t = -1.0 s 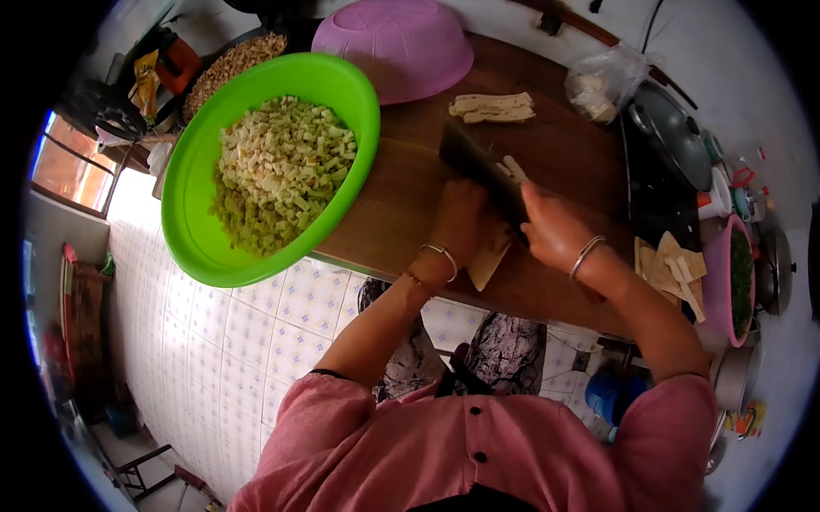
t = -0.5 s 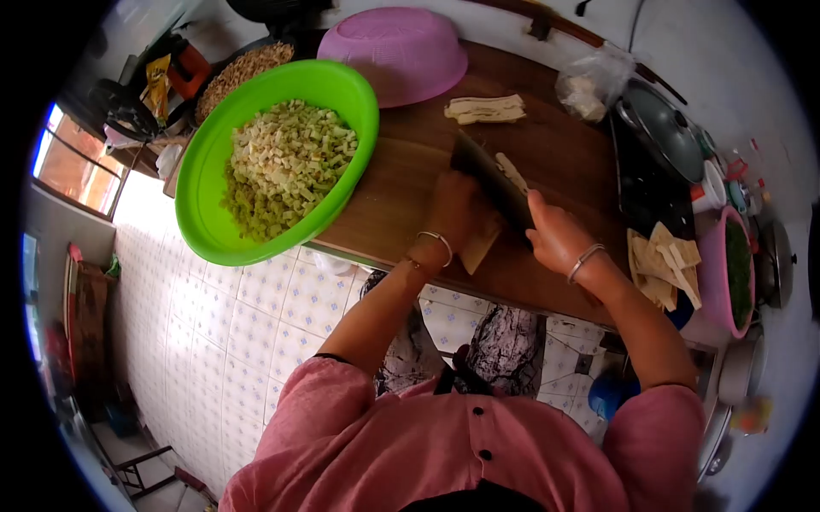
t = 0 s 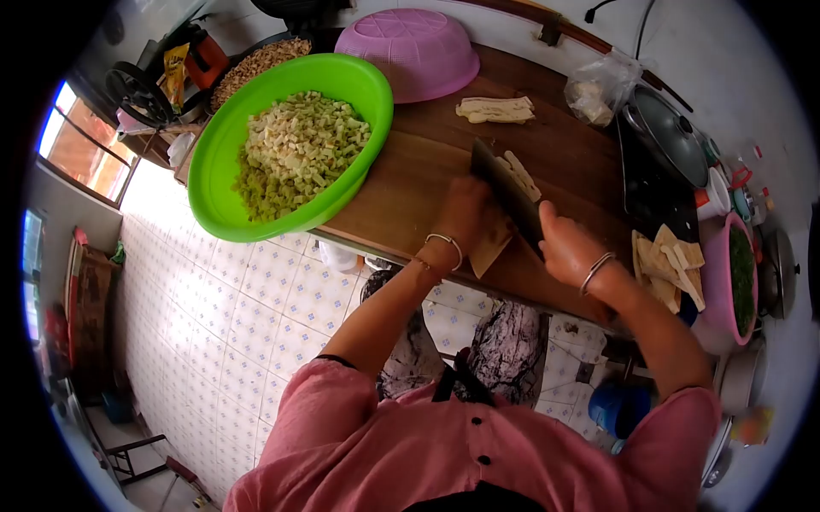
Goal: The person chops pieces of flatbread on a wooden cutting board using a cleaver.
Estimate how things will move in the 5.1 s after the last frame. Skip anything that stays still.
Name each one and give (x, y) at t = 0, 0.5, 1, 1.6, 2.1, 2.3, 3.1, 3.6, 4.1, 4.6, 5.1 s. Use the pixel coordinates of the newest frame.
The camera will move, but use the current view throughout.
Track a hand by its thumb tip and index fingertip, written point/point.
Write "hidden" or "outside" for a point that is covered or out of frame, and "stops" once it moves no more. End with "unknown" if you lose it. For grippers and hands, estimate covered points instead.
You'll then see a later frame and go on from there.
steel cleaver: (507, 196) (498, 162) (507, 191) (499, 190) (502, 173) (509, 197) (508, 197) (503, 170) (493, 186) (495, 194) (501, 171)
right hand: (552, 246)/(550, 222) (534, 202)/(538, 184) (549, 239)/(550, 211) (538, 234)/(540, 209) (537, 217)/(544, 196) (550, 242)/(555, 222) (538, 241)/(542, 218) (535, 214)/(542, 186) (529, 229)/(536, 206) (537, 239)/(537, 215) (534, 218)/(542, 187)

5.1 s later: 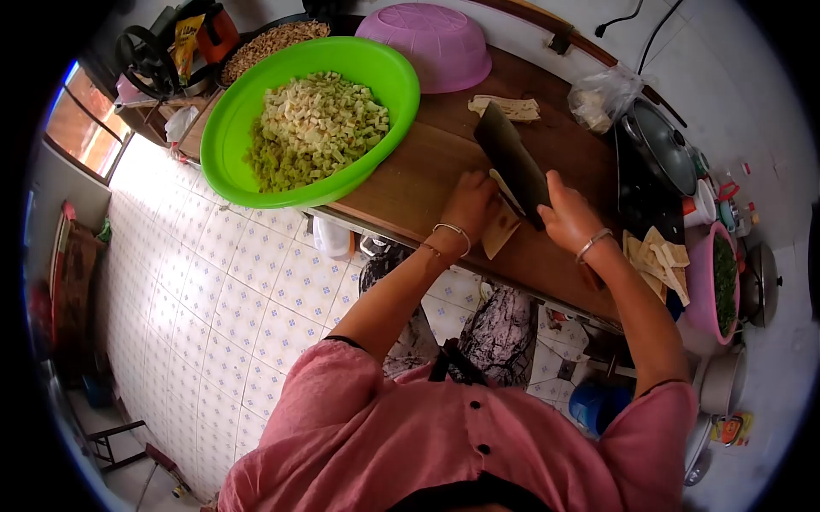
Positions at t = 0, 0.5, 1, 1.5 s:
steel cleaver: (514, 163) (512, 183) (517, 193) (508, 163)
right hand: (541, 208)/(549, 181) (545, 229)/(550, 204) (550, 236)/(551, 217) (538, 207)/(544, 188)

